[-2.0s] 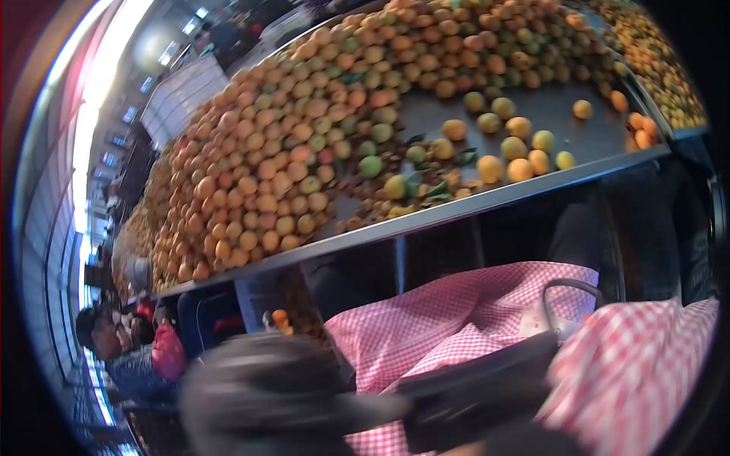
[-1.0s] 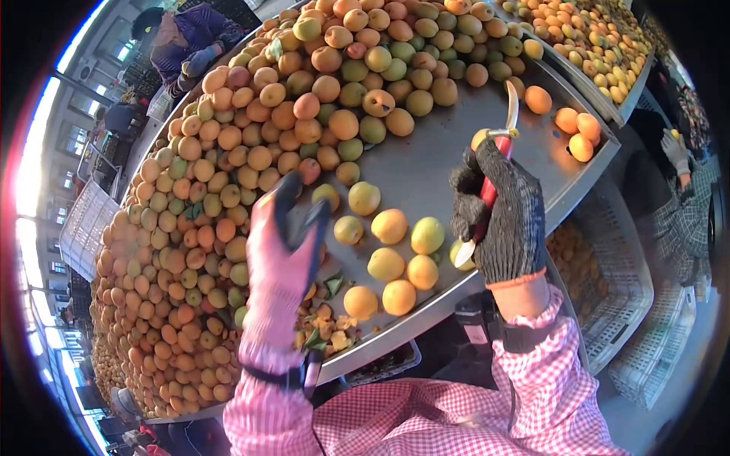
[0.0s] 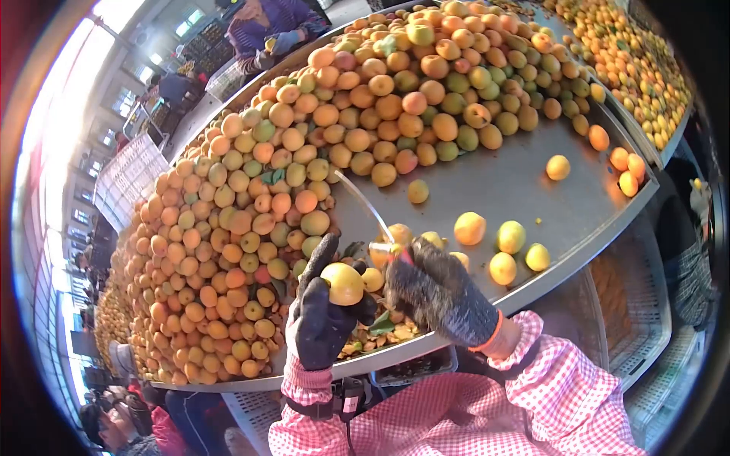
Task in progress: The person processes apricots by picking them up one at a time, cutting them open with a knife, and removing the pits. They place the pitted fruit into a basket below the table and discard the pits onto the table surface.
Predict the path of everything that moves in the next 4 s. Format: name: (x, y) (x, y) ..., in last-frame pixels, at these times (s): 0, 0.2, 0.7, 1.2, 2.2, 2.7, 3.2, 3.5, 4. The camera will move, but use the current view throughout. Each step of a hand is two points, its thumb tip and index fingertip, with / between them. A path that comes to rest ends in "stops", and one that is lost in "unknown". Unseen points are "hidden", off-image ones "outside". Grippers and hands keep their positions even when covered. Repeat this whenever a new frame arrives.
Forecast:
red-handled curved knife: (391, 243) (326, 279) (288, 311) (264, 310) (296, 320) (322, 303) (326, 299) (324, 306) (333, 303)
yellow-green apricot: (341, 284) (314, 288) (256, 312) (252, 316) (273, 309) (290, 288) (299, 285) (285, 301) (277, 296)
left hand: (309, 280)/(330, 248) (300, 282)/(311, 259) (216, 296)/(262, 281) (266, 305)/(233, 285) (230, 294)/(273, 280) (270, 296)/(288, 273) (290, 296)/(298, 277) (272, 307)/(292, 279) (266, 304)/(276, 273)
right hand: (391, 293)/(380, 269) (326, 305)/(331, 288) (286, 332)/(292, 317) (258, 332)/(263, 321) (294, 339)/(297, 325) (316, 326)/(319, 311) (319, 322)/(318, 306) (328, 332)/(318, 318) (333, 324)/(339, 308)

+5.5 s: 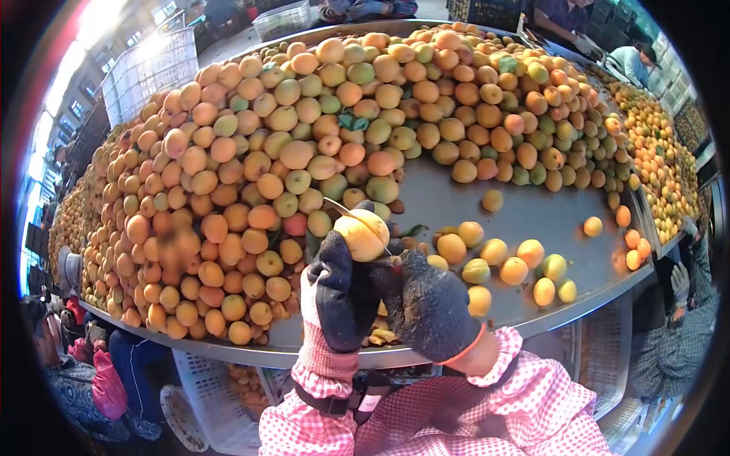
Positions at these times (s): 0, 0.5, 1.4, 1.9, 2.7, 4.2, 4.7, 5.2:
red-handled curved knife: (390, 258) (421, 285) (454, 257) (446, 245) outside outside outside outside
yellow-green apricot: (362, 235) (395, 267) (437, 282) (364, 277) outside outside outside outside
left hand: (332, 240)/(364, 220) (412, 268)/(395, 243) (458, 305)/(438, 261) (381, 277)/(383, 254) (357, 445)/(414, 435) outside/(421, 435) outside/(436, 440) outside/(461, 452)
right hand: (384, 286)/(391, 265) (425, 316)/(412, 297) (418, 305)/(418, 263) (410, 279)/(418, 261) outside outside outside outside

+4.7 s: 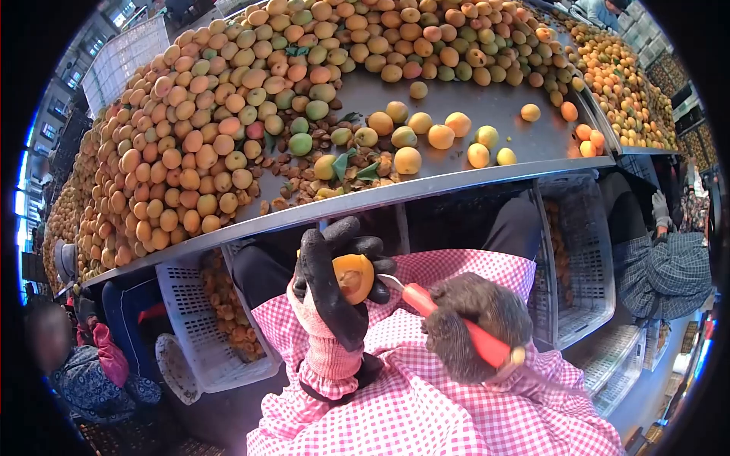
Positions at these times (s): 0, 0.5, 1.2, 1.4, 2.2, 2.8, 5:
red-handled curved knife: (502, 353) (511, 284) (509, 338) (503, 344) (454, 192) (383, 84) (479, 63)
yellow-green apricot: (350, 278) (377, 293) (375, 277) (378, 280) (337, 222) (313, 127) (237, 154)
left hand: (310, 239)/(349, 228) (386, 279)/(372, 234) (362, 256)/(365, 220) (390, 264)/(370, 226) (328, 215)/(333, 189) (293, 112)/(315, 111) (253, 153)/(231, 119)
right hand: (426, 317)/(437, 300) (448, 269)/(452, 274) (446, 313)/(452, 308) (442, 309)/(447, 304) (387, 194)/(385, 195) (358, 97)/(360, 96) (433, 51)/(438, 60)

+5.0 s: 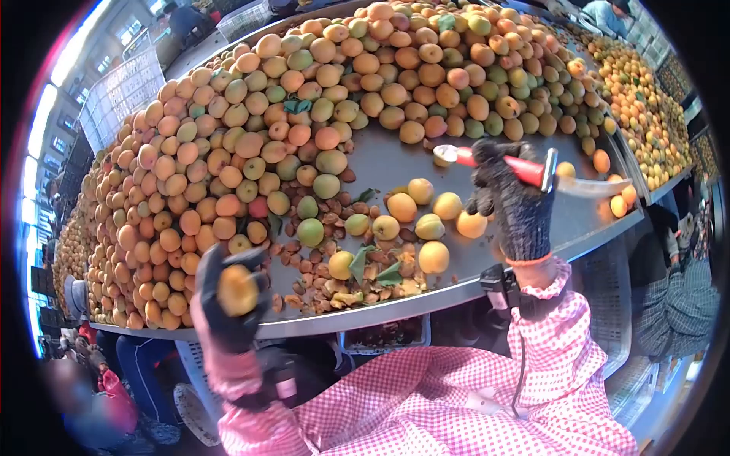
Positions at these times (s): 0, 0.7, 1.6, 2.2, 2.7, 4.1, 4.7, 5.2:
red-handled curved knife: (538, 173) (564, 182) (388, 427) outside outside (418, 417) (285, 222) (320, 225)
yellow-green apricot: (420, 190) (422, 190) (356, 425) outside outside (357, 415) (286, 213) (293, 217)
left hand: (255, 284)/(222, 244) (414, 204)/(413, 168) (311, 414)/(361, 392) outside/(275, 439) outside/(296, 443) (313, 437)/(313, 367) (259, 204)/(286, 192) (279, 210)/(295, 200)
right hand: (480, 152)/(482, 159) (519, 177)/(527, 172) (385, 448)/(408, 433) outside outside (432, 444)/(417, 430) (293, 257)/(296, 241) (321, 247)/(323, 244)

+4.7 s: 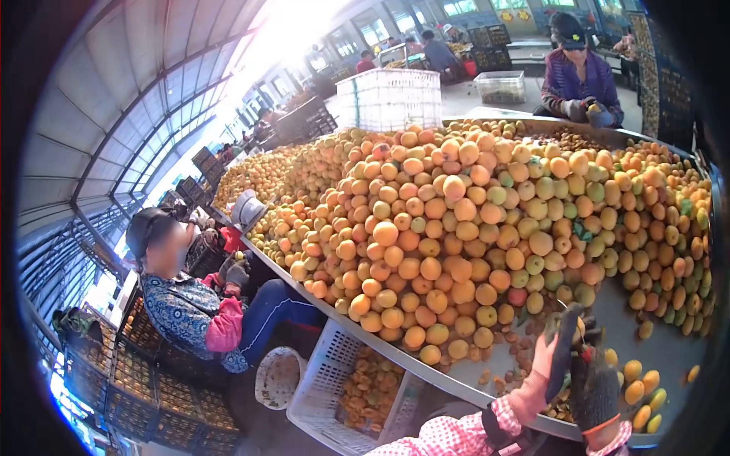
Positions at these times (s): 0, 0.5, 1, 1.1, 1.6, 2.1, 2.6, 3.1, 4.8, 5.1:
red-handled curved knife: (583, 340) (584, 349) (582, 356) (582, 358) (586, 380) (592, 364) (593, 366) (597, 366) (634, 364) (631, 348)
yellow-green apricot: (576, 329) (571, 333) (570, 331) (566, 335) (569, 362) (579, 344) (592, 341) (597, 345) (601, 368) (598, 378)
left hand: (569, 314)/(580, 314) (573, 325)/(574, 319) (580, 330)/(579, 323) (577, 340)/(571, 323) (569, 378)/(566, 353) (585, 353)/(584, 334) (594, 342)/(581, 300) (600, 347)/(590, 304) (609, 384)/(615, 345) (600, 385)/(613, 350)
right hand: (576, 366)/(578, 355) (577, 364)/(576, 362) (579, 377)/(584, 370) (574, 380)/(573, 370) (577, 401)/(575, 385) (583, 384)/(586, 376) (581, 380)/(596, 379) (587, 382)/(603, 378) (610, 392)/(626, 359) (606, 364)/(615, 351)

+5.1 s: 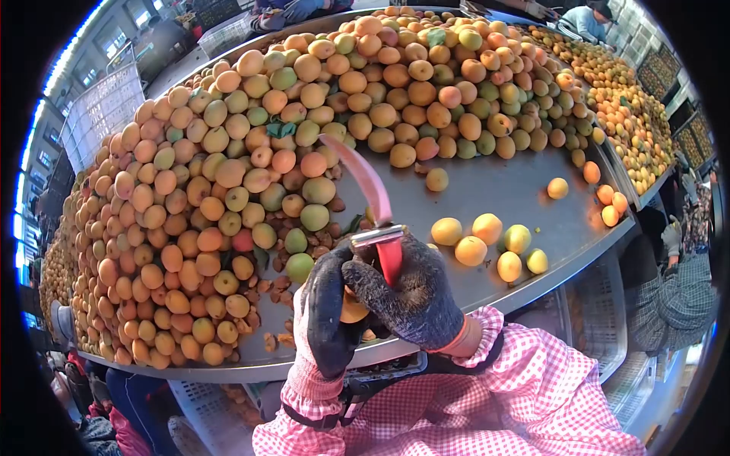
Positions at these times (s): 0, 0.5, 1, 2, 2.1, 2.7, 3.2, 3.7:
red-handled curved knife: (382, 234) (372, 198) (426, 193) (483, 285) (480, 279) (456, 257) (440, 210) (389, 268)
yellow-green apricot: (352, 301) (350, 286) (334, 289) (335, 269) (334, 269) (320, 275) (328, 275) (337, 278)
left hand: (376, 299)/(348, 254) (322, 295)/(356, 238) (316, 270)/(333, 250) (348, 280)/(324, 228) (346, 281)/(319, 227) (342, 289)/(331, 237) (354, 289)/(344, 239) (346, 286)/(336, 245)
right hand: (346, 281)/(354, 252) (360, 256)/(356, 242) (407, 226)/(410, 224) (418, 277)/(418, 261) (414, 279)/(417, 262) (397, 259)/(396, 254) (403, 214)/(393, 228) (357, 273)/(357, 260)

